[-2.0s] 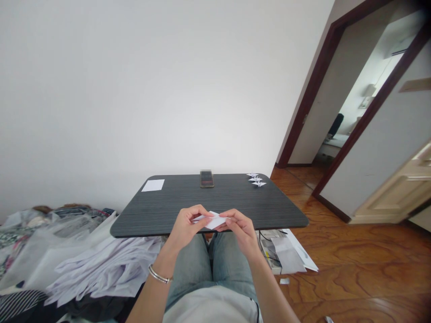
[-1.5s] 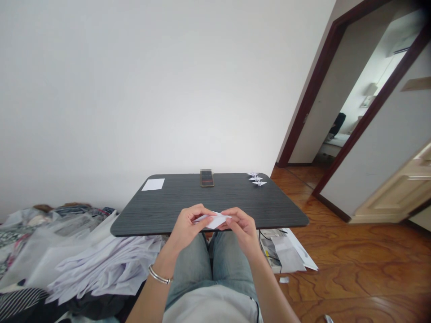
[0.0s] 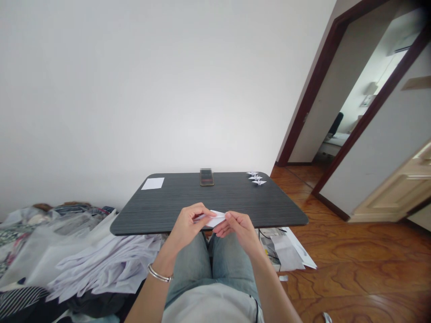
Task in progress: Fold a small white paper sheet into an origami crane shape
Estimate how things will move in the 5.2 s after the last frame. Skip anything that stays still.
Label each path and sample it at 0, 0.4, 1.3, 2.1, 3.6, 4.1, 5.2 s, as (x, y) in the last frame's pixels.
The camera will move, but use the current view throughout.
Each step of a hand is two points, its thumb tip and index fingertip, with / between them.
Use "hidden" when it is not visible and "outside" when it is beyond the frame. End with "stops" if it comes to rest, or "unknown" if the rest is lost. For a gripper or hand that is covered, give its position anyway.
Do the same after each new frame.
right hand: (225, 212)/(219, 227) (230, 212)/(220, 224) (228, 213)/(222, 226) (225, 215)/(221, 228) (227, 214)/(221, 227) (225, 214)/(220, 226) (228, 218)/(227, 218)

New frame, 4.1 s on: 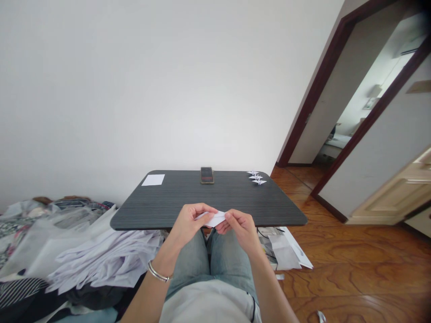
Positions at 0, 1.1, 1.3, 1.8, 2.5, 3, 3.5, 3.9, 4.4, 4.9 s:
right hand: (225, 213)/(220, 224) (227, 216)/(226, 216) (226, 215)/(226, 215) (225, 215)/(225, 218) (226, 213)/(224, 220) (226, 212)/(224, 221) (223, 215)/(220, 216) (226, 214)/(223, 216) (227, 214)/(224, 218) (227, 215)/(224, 219)

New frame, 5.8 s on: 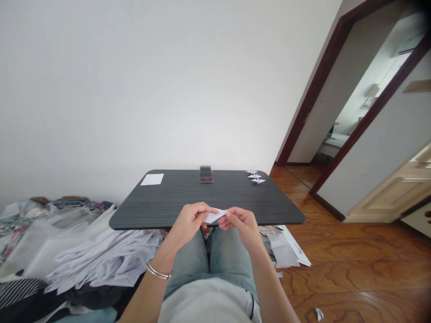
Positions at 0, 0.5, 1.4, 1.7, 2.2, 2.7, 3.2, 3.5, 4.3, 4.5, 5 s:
left hand: (209, 211)/(220, 214) (209, 212)/(220, 214) (210, 213)/(221, 215) (211, 212)/(220, 215) (214, 213)/(213, 205) (214, 212)/(213, 204) (215, 213)/(213, 205) (212, 212)/(208, 202) (214, 212)/(210, 199) (213, 211)/(207, 198) (209, 211)/(206, 196)
right hand: (226, 213)/(222, 217) (225, 210)/(222, 217) (226, 211)/(223, 219) (223, 211)/(221, 218) (220, 213)/(219, 219) (218, 214)/(218, 219) (217, 214)/(218, 220) (221, 212)/(221, 218) (219, 212)/(221, 223) (221, 211)/(223, 221) (224, 209)/(225, 220)

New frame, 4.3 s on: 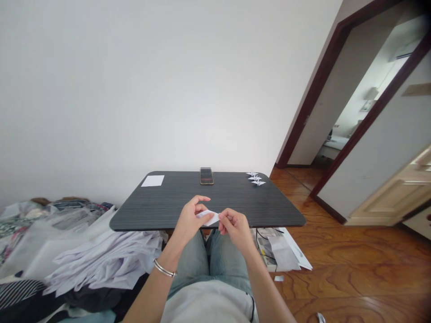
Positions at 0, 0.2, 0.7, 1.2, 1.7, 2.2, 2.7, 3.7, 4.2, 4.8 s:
left hand: (215, 214)/(210, 201) (213, 213)/(208, 200) (209, 213)/(206, 198) (212, 210)/(208, 200) (216, 215)/(214, 205) (214, 216)/(213, 205) (211, 216)/(209, 204) (216, 215)/(215, 207) (213, 210)/(209, 208) (217, 216)/(212, 213)
right hand: (219, 214)/(221, 225) (221, 212)/(223, 222) (224, 211)/(226, 221) (225, 210)/(224, 219) (220, 212)/(221, 223) (221, 213)/(222, 224) (227, 210)/(229, 220) (217, 211)/(216, 217) (218, 212)/(219, 208) (220, 211)/(220, 213)

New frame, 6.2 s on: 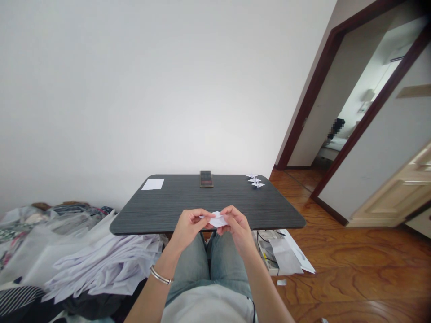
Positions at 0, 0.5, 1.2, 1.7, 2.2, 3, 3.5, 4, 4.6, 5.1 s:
left hand: (214, 219)/(216, 218) (215, 219)/(218, 219) (216, 213)/(216, 214) (217, 215)/(214, 213) (216, 214)/(215, 213) (217, 215)/(211, 205) (213, 210)/(212, 208) (213, 212)/(212, 207) (214, 213)/(210, 213) (210, 212)/(211, 212)
right hand: (223, 215)/(222, 216) (220, 215)/(221, 215) (220, 214)/(222, 216) (221, 214)/(222, 219) (220, 214)/(220, 220) (219, 216)/(220, 223) (221, 215)/(221, 221) (225, 215)/(225, 222) stops

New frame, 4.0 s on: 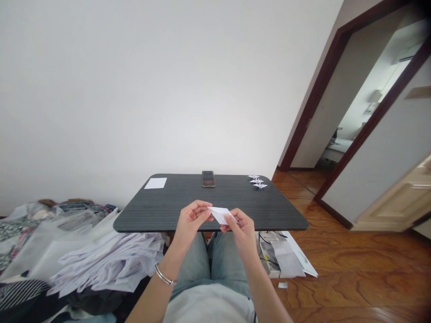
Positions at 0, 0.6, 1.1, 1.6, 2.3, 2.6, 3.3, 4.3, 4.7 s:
left hand: (213, 211)/(212, 206) (214, 212)/(210, 212) (210, 211)/(211, 211) (216, 212)/(213, 210) (211, 208)/(212, 210) (213, 214)/(213, 211) (213, 214)/(214, 213) (214, 211)/(211, 217) (212, 209)/(211, 216)

